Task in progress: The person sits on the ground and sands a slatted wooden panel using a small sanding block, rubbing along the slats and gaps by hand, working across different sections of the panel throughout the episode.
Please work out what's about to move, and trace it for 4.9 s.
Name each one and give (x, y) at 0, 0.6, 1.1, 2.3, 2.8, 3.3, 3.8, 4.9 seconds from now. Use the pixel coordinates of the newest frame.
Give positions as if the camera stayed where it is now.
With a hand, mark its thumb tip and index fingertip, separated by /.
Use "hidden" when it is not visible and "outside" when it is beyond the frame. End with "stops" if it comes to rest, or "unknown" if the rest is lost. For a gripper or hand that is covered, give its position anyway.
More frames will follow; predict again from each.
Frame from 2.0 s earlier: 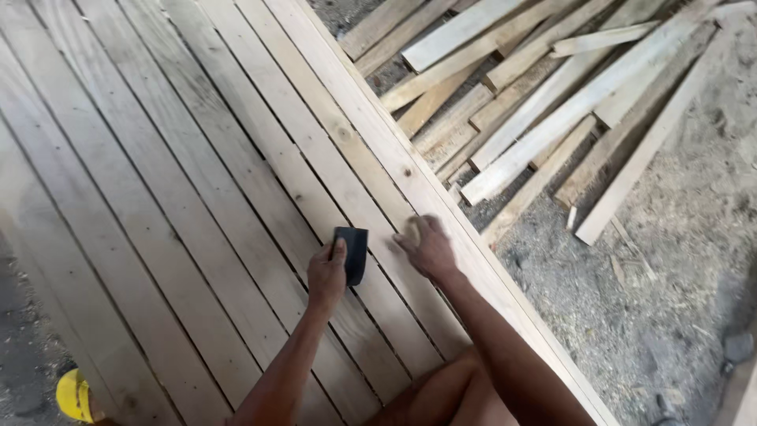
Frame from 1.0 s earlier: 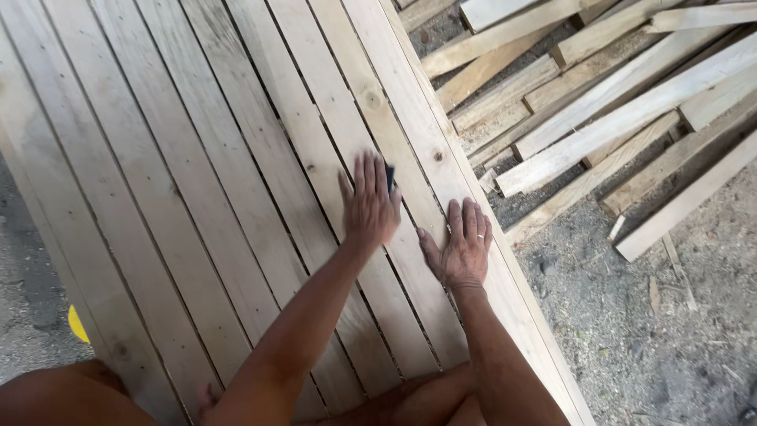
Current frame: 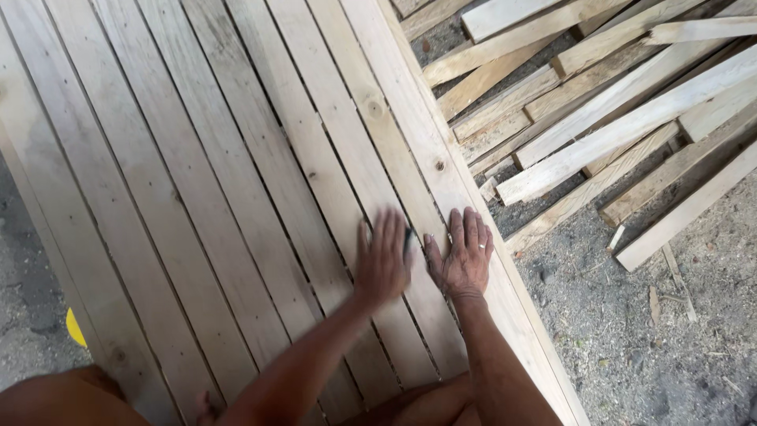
dark sandpaper pad: (402, 238) (383, 167) (393, 216) (355, 197) (343, 191) (321, 136) (372, 171) (378, 189)
left hand: (412, 248)/(396, 214) (394, 169)/(373, 136) (401, 224)/(392, 197) (353, 185)/(324, 158) (345, 180)/(320, 162) (323, 123)/(296, 109) (372, 157)/(354, 144) (382, 171)/(367, 168)

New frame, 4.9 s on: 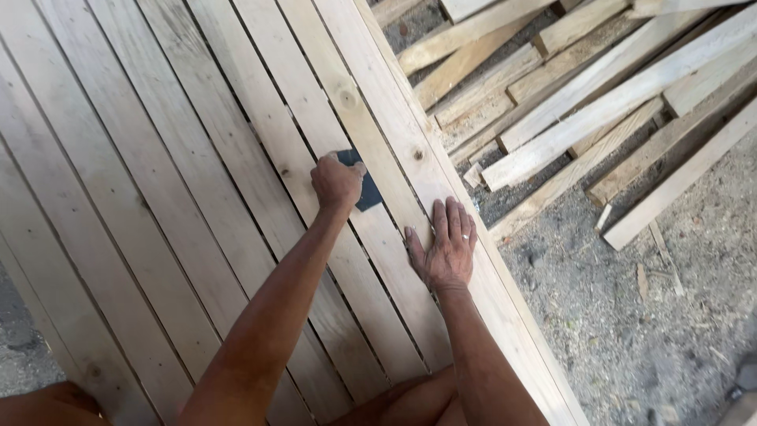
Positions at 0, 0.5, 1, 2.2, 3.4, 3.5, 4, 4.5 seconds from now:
dark sandpaper pad: (358, 181) (373, 196) (386, 228) (378, 218) (457, 232) (481, 241) (418, 165) (442, 173)
left hand: (361, 162)/(346, 160) (374, 175)/(356, 177) (388, 207)/(374, 205) (394, 201)/(373, 195) (398, 250)/(385, 203) (403, 255)/(393, 205) stops
right hand: (408, 230)/(440, 200) (410, 231)/(440, 200) (409, 229)/(440, 200) (410, 227)/(438, 195) (454, 250)/(467, 223) (477, 264)/(491, 235) (405, 183)/(417, 154) (430, 188)/(448, 159)

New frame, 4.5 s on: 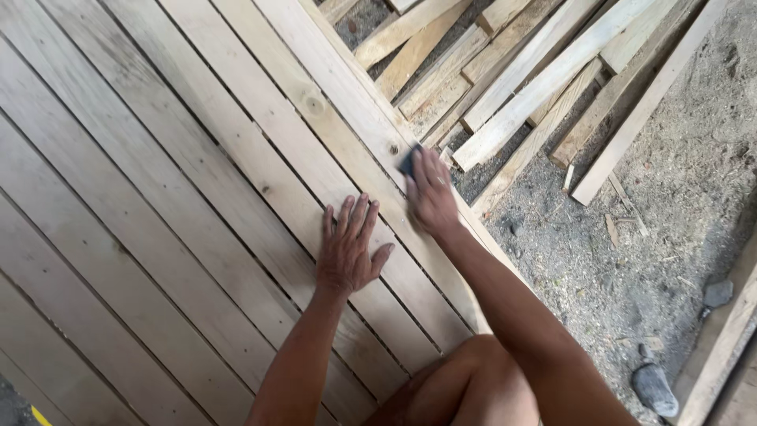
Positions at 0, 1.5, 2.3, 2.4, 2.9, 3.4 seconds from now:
dark sandpaper pad: (414, 162) (386, 151) (388, 164) (400, 174) (374, 126) (384, 139)
left hand: (389, 244)/(371, 201) (370, 216)/(341, 171) (370, 212)/(344, 170) stops
right hand: (405, 179)/(418, 148) (373, 171)/(377, 141) (369, 172)/(378, 147) (379, 185)/(387, 160) (355, 133)/(364, 109) (361, 142)/(371, 117)

